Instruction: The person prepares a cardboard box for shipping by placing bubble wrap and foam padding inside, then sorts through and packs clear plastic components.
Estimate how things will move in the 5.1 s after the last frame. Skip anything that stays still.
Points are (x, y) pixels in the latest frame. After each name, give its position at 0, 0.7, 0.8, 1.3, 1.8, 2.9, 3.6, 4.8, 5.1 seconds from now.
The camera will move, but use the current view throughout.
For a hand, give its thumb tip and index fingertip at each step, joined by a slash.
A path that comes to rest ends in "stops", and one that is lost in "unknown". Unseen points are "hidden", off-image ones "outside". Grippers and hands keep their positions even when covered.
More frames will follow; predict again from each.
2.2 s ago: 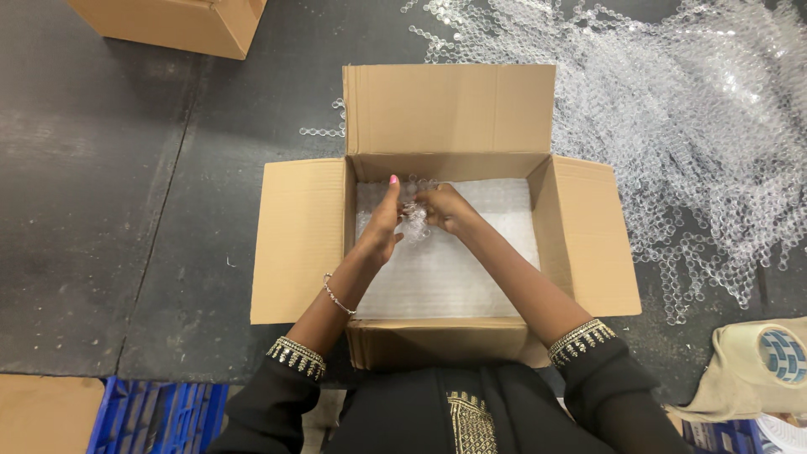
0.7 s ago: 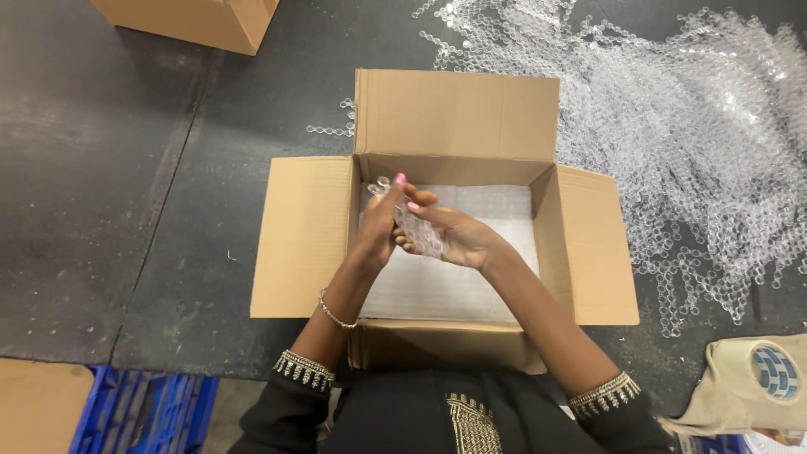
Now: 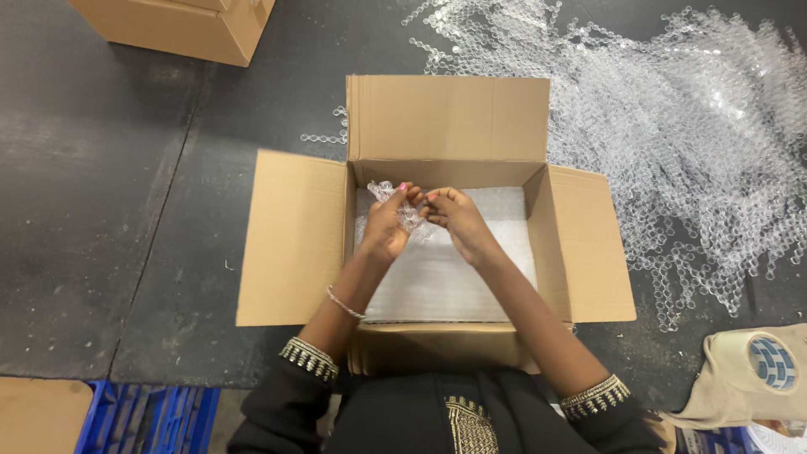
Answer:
bunch of clear plastic ring strips: (401, 209) (409, 214) (410, 215) (408, 217) (402, 220) (396, 218) (396, 219) (411, 213) (451, 214)
left hand: (403, 184)/(411, 185) (407, 196)/(418, 200) (404, 201)/(412, 200) (390, 195)/(397, 201) (392, 194)/(396, 199) (387, 191)/(395, 198) (389, 192)/(396, 199) (419, 177)/(440, 193) (425, 187)/(425, 202)
right hand: (434, 194)/(429, 198) (418, 205)/(419, 211) (423, 204)/(422, 211) (423, 206)/(424, 212) (417, 202)/(416, 207) (415, 265)/(417, 199) (415, 247)/(419, 200) (410, 207)/(409, 212) (444, 222)/(454, 225)

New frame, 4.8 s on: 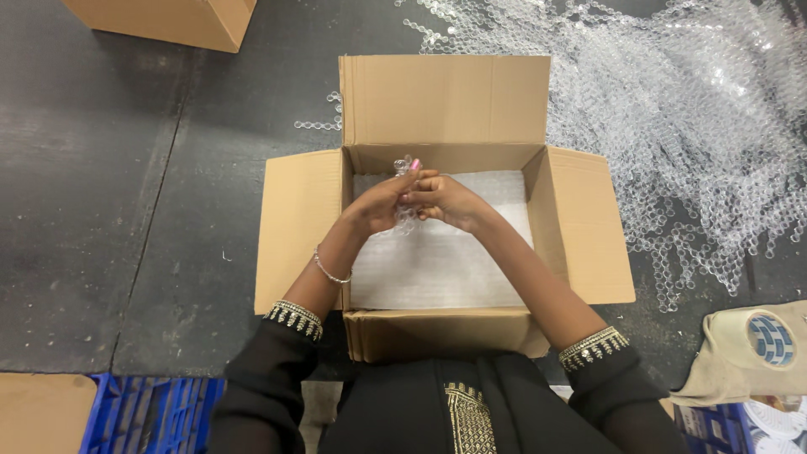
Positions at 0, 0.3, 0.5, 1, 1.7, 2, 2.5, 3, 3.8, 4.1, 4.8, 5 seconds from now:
bunch of clear plastic ring strips: (406, 199) (447, 201) (446, 202) (454, 206) (466, 202) stops
bunch of clear plastic ring strips: hidden hidden hidden hidden hidden hidden hidden hidden (618, 152) (632, 135) (664, 101) (668, 97)
left hand: (414, 164)/(436, 179) (420, 174)/(421, 190) (430, 189)/(435, 203) (433, 195)/(433, 207) (422, 191)/(428, 195) (423, 184)/(431, 192) stops
right hand: (405, 194)/(404, 199) (440, 209)/(450, 212) (441, 207)/(451, 212) (452, 206)/(460, 207) (481, 188)/(490, 177) (612, 129)/(617, 133) (579, 154)/(628, 133) (598, 146)/(614, 130) (599, 137)/(602, 142) (626, 112)/(624, 105) (652, 90)/(657, 88) (653, 84)/(662, 84)

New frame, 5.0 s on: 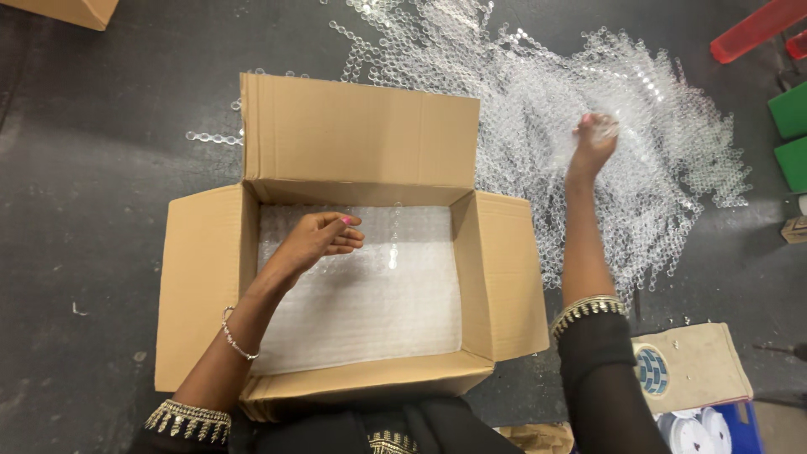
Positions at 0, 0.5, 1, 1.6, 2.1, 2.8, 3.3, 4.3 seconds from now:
bunch of clear plastic ring strips: (595, 131) (567, 135) (567, 144) (446, 215) (341, 389) (377, 446) outside (292, 329)
left hand: (346, 216)/(356, 224) (345, 210)/(355, 217) (343, 212)/(354, 219) (364, 234)/(390, 222) (355, 380)/(373, 377) (403, 427)/(415, 440) outside (302, 300)/(307, 301)
right hand: (584, 116)/(591, 116) (555, 128)/(563, 122) (553, 138)/(559, 137) (443, 221)/(426, 222) (342, 390)/(325, 392) (439, 377)/(429, 377) (388, 402)/(353, 358) (364, 274)/(355, 244)

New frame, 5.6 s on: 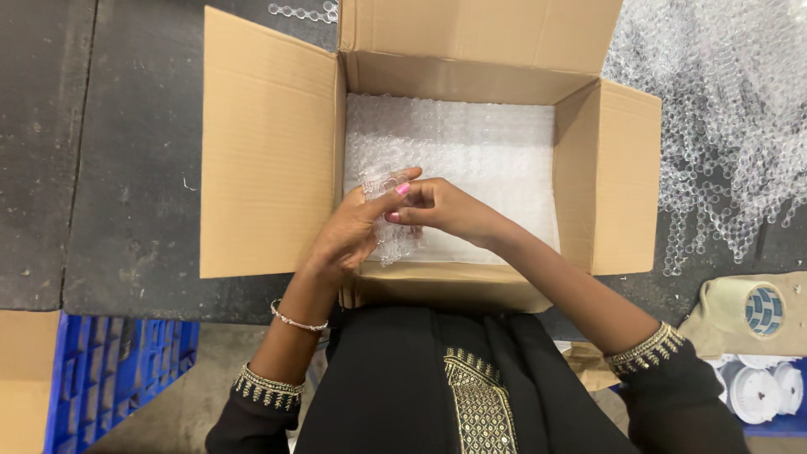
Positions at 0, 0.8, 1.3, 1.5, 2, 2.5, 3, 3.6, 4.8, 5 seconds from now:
bunch of clear plastic ring strips: (390, 214) (351, 203) (337, 187) (337, 186) (366, 176) (505, 195) (530, 235) (536, 220) hidden hidden
left hand: (404, 187)/(418, 177) (362, 163)/(359, 140) (362, 164)/(363, 141) (362, 164)/(365, 142) (393, 163)/(410, 150) (526, 174)/(535, 178) (542, 220)/(543, 228) (538, 231)/(529, 220) (510, 231)/(517, 212) (508, 234)/(515, 210)
right hand: (393, 216)/(386, 213) (362, 224)/(369, 225) (390, 209)/(389, 225) (389, 218)/(395, 240) (404, 202)/(404, 199) (505, 203)/(495, 194) (691, 254)/(671, 242) (686, 258)/(668, 248) (551, 198)/(549, 196) (546, 202)/(543, 194)

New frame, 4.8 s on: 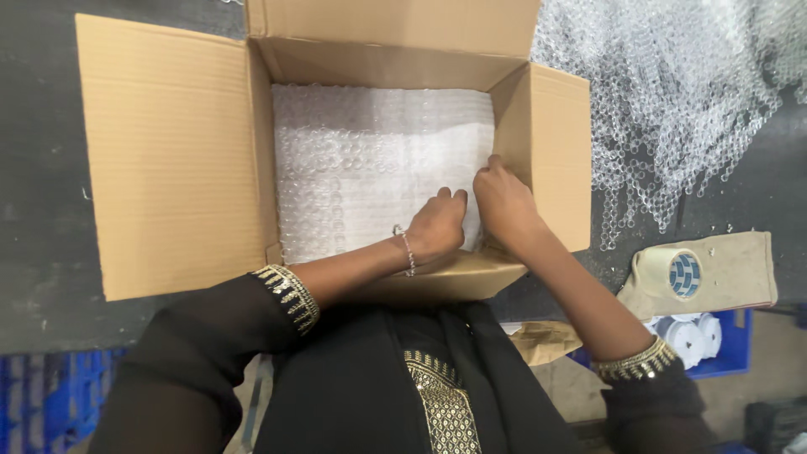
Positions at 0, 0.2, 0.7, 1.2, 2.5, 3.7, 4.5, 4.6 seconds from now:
bunch of clear plastic ring strips: hidden hidden hidden (488, 215) (559, 184) (502, 200) (491, 212) (482, 216)
left hand: (453, 225)/(459, 205) (451, 228)/(457, 203) (449, 227)/(456, 201) (451, 228)/(456, 200) (464, 251)/(476, 208) (452, 255)/(472, 213) (460, 229)/(481, 185) (452, 218)/(471, 173)
right hand: (490, 190)/(488, 188) (487, 193)/(483, 185) (488, 193)/(485, 183) (486, 217)/(487, 203) (566, 186)/(566, 164) (508, 191)/(499, 179) (503, 201)/(493, 202) (490, 204)/(481, 207)

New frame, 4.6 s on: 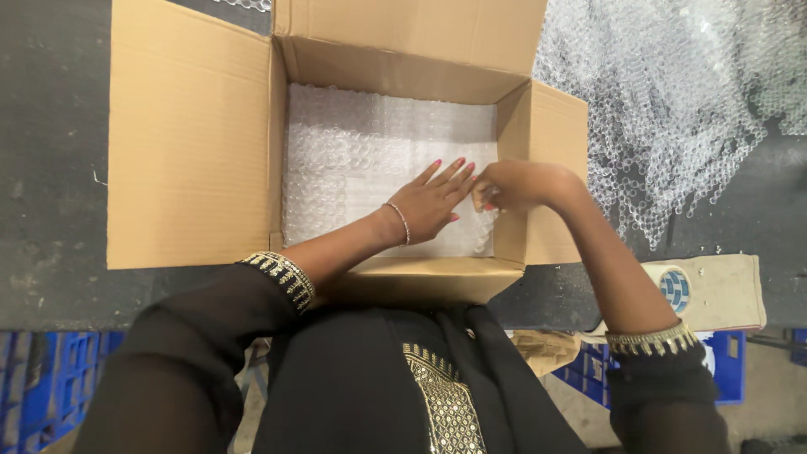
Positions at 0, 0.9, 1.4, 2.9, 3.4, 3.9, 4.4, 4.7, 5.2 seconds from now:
bunch of clear plastic ring strips: hidden hidden hidden hidden (619, 91) (627, 77) (689, 48) (666, 49) (672, 54)
left hand: (455, 220)/(473, 178) (436, 210)/(460, 184) (457, 229)/(475, 185) (435, 115)/(440, 113) (446, 106)/(450, 104) (445, 108)/(448, 107) (434, 96)/(438, 95) stops
right hand: (492, 207)/(483, 210) (498, 214)/(472, 179) (591, 190)/(564, 170) (575, 117)/(604, 92) (584, 86)/(633, 79) (606, 64)/(623, 61) (662, 46)/(693, 45) (642, 52)/(672, 46) (662, 41)/(699, 60)

